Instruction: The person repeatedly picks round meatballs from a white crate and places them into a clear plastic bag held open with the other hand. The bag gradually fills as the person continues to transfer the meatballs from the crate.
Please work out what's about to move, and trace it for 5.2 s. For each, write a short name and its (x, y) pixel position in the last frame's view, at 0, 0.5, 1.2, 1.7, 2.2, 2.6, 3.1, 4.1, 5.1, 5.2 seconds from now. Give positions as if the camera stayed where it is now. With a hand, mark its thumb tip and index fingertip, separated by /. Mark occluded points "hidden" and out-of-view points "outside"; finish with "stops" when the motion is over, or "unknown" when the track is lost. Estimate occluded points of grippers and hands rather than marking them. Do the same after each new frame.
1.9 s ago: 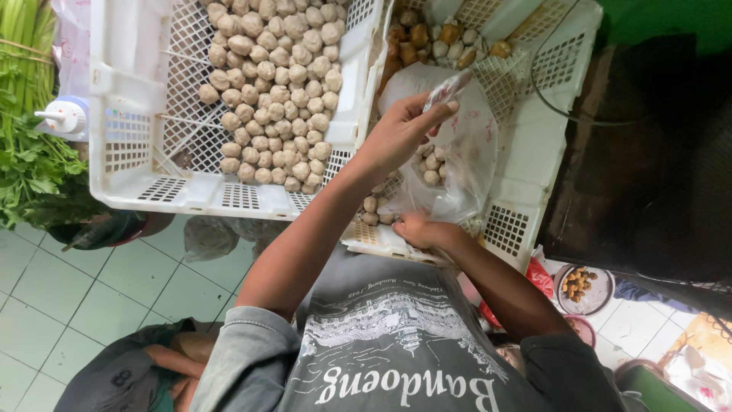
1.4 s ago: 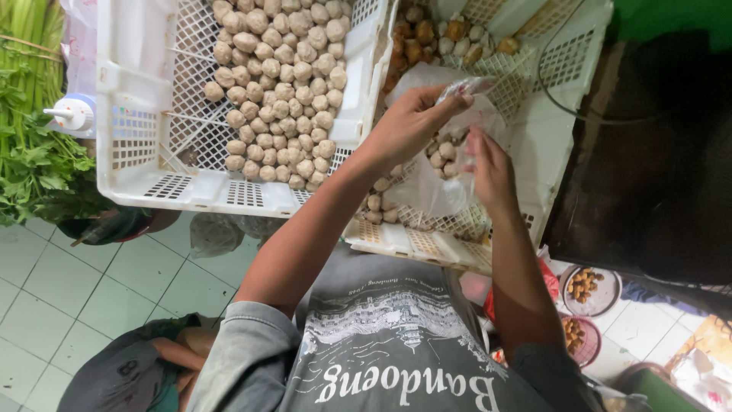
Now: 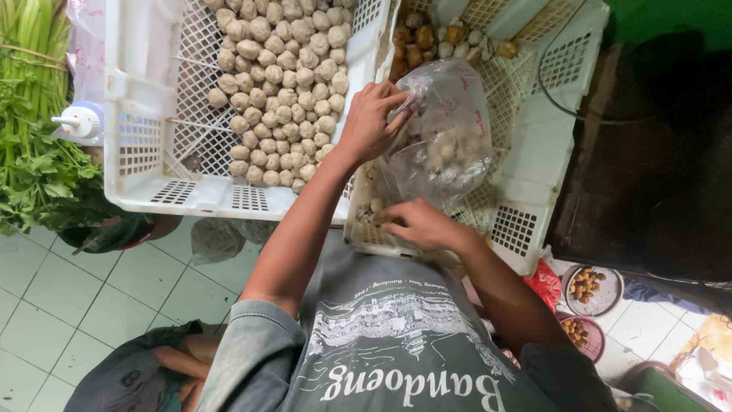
clear plastic bag: (440, 135) (447, 134) (449, 140) (456, 139) (454, 138) (453, 137) (445, 149) (461, 142) stops
pale round meatball: hidden hidden hidden hidden hidden (401, 217) (478, 131) hidden hidden hidden
left hand: (411, 109)/(411, 96) (412, 110)/(411, 100) (450, 117)/(449, 116) (470, 102)/(457, 108) (442, 105)/(435, 113) (428, 105)/(424, 110) (452, 118)/(454, 116) (457, 124)/(455, 126) (467, 130)/(468, 116) (464, 127)/(465, 114)
right hand: (392, 229)/(381, 219) (387, 222)/(387, 207) (497, 120)/(487, 116) (381, 216)/(380, 185) (372, 223)/(370, 195) (403, 221)/(393, 210) (488, 110)/(474, 109) (377, 232)/(375, 223) (354, 217)/(356, 188) (359, 222)/(368, 212)

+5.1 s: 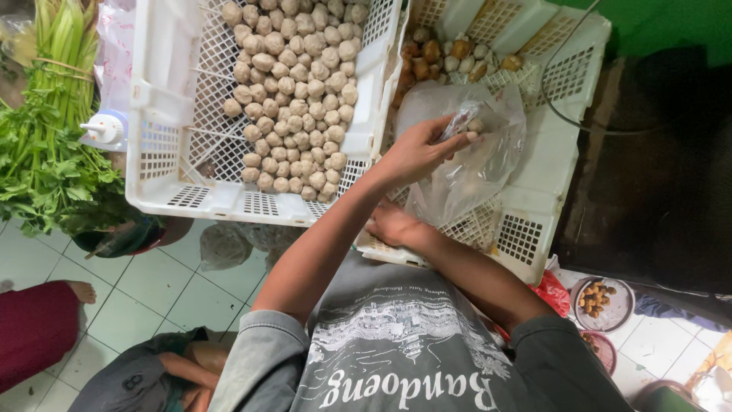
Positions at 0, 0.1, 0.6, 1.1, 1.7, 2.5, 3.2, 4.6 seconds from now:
clear plastic bag: (467, 152) (466, 151) (451, 152) (473, 186) stops
clear plastic bag with red print: hidden hidden hidden (497, 235) (427, 249) (410, 224) (409, 236) (410, 240)
left hand: (473, 139)/(474, 126) (470, 136)/(471, 124) (477, 128)/(473, 120) (557, 357)/(575, 333) (473, 357)/(468, 347) (384, 287)/(405, 249) (394, 325)/(416, 283) (393, 367)/(422, 309)
right hand: (361, 225)/(363, 197) (366, 230)/(374, 220) (474, 134)/(458, 143) (571, 201)/(564, 204) (400, 187)/(391, 158) (420, 245)/(413, 222) (395, 175)/(383, 151) (378, 190)/(382, 167)

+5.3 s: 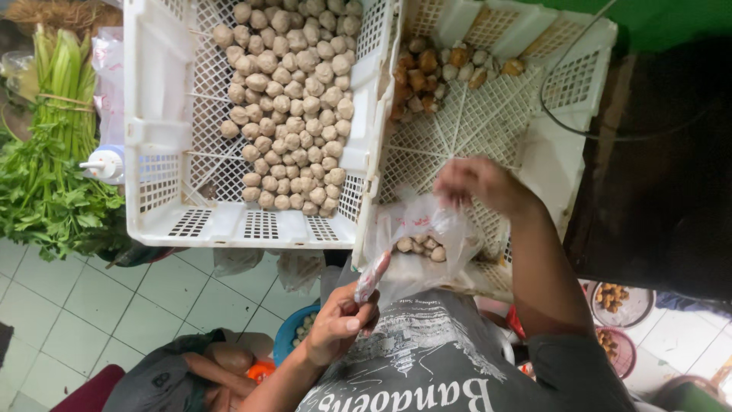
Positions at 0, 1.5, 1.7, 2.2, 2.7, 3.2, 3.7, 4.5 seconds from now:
clear plastic bag with red print: (421, 240) (410, 237) (417, 232) (422, 239) (409, 237) (416, 235) (416, 236) (406, 231)
pale round meatball: hidden (439, 241) (406, 242) hidden hidden hidden hidden hidden
left hand: (353, 325)/(387, 264) (367, 301)/(390, 242) (369, 305)/(396, 250) (367, 306)/(393, 250) (374, 325)/(396, 280) (371, 296)/(380, 239) (364, 301)/(377, 250) (374, 312)/(385, 267)
right hand: (441, 176)/(433, 189) (441, 257)/(430, 248) (390, 247)/(390, 239) (448, 156)/(438, 156) (438, 109)/(437, 78) (473, 121)/(471, 116) (430, 184)/(424, 195) (450, 94)/(439, 63)

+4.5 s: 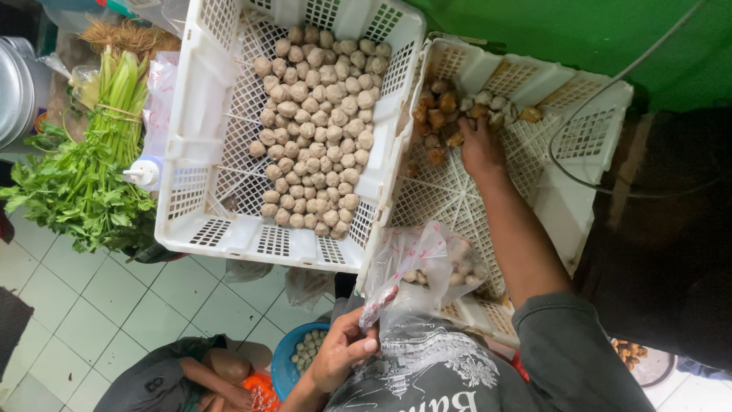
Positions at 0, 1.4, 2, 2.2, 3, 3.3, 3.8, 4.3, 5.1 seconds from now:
pale round meatball: hidden hidden (458, 184) (416, 279) hidden hidden hidden hidden hidden
left hand: (371, 342)/(388, 298) (372, 330)/(387, 288) (371, 308)/(383, 274) (386, 306)/(402, 286) (371, 338)/(385, 300) (368, 324)/(383, 280) (364, 310)/(381, 262) (358, 337)/(378, 291) (373, 324)/(394, 275)
right hand: (469, 133)/(461, 105) (434, 153)/(437, 138) (467, 189)/(460, 172) (424, 283)/(410, 270) (429, 111)/(430, 104) (435, 145)/(436, 139) (439, 233)/(428, 232) (441, 122)/(458, 85) (466, 177)/(475, 158)

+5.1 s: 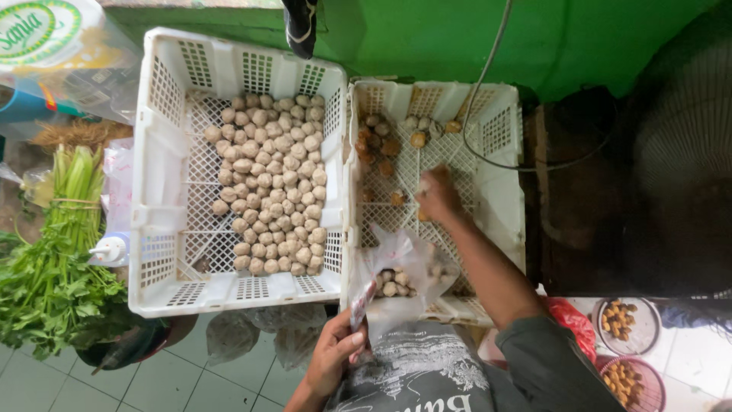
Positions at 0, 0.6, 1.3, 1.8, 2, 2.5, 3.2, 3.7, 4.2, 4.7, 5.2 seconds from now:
clear plastic bag with red print: (395, 277) (397, 274) (402, 274) (386, 279) (385, 280) (389, 262) (384, 287) (385, 268) (395, 278) (387, 278) (386, 285)
pale round meatball: hidden hidden hidden hidden (427, 138) (382, 294) hidden hidden hidden hidden hidden
left hand: (361, 337)/(371, 290) (365, 343)/(375, 289) (366, 358)/(374, 303) (368, 358)/(376, 321) (366, 351)/(374, 313) (367, 331)/(375, 284) (357, 338)/(355, 327) (369, 337)/(384, 318) (367, 373)/(383, 342) (352, 336)/(370, 318) (348, 361)/(357, 312)
right hand: (415, 193)/(418, 175) (418, 258)/(410, 264) (414, 151)/(417, 133) (421, 142)/(420, 120) (422, 140)/(425, 125) (387, 317)/(377, 292) (395, 226)/(395, 208) (394, 309)/(393, 305) (374, 182)/(362, 165) (386, 193)/(374, 204) (381, 146)/(378, 132)

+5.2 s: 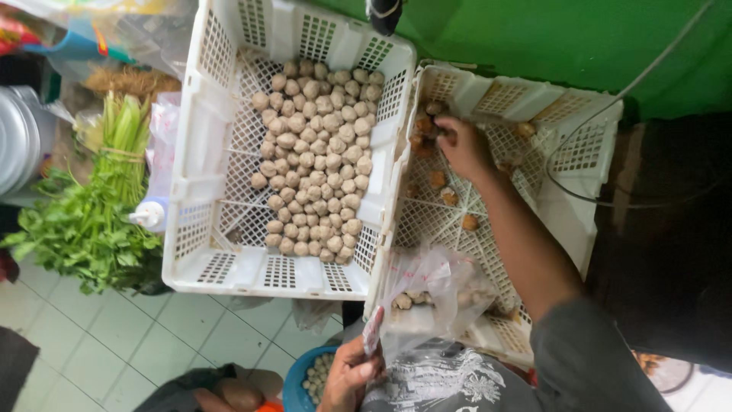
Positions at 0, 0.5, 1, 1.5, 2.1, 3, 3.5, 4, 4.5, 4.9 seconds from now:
clear plastic bag with red print: (417, 295) (419, 292) (421, 292) (421, 295) (421, 277) (414, 294) (426, 299) (432, 293) (416, 299) (412, 292)
left hand: (367, 369)/(381, 314) (367, 367)/(380, 314) (369, 360)/(377, 297) (366, 363)/(381, 301) (390, 352)/(411, 318) (369, 371)/(385, 317) (381, 357)/(395, 298) (371, 368)/(392, 348) (360, 371)/(383, 328) (367, 367)/(391, 310)
right hand: (438, 137)/(438, 120) (434, 156)/(440, 138) (434, 228)/(430, 234) (432, 171)/(432, 153) (428, 309)/(418, 292) (433, 145)/(426, 126) (477, 197)/(480, 181) (425, 295)/(433, 276) (420, 130)/(427, 100) (423, 131)/(432, 125)

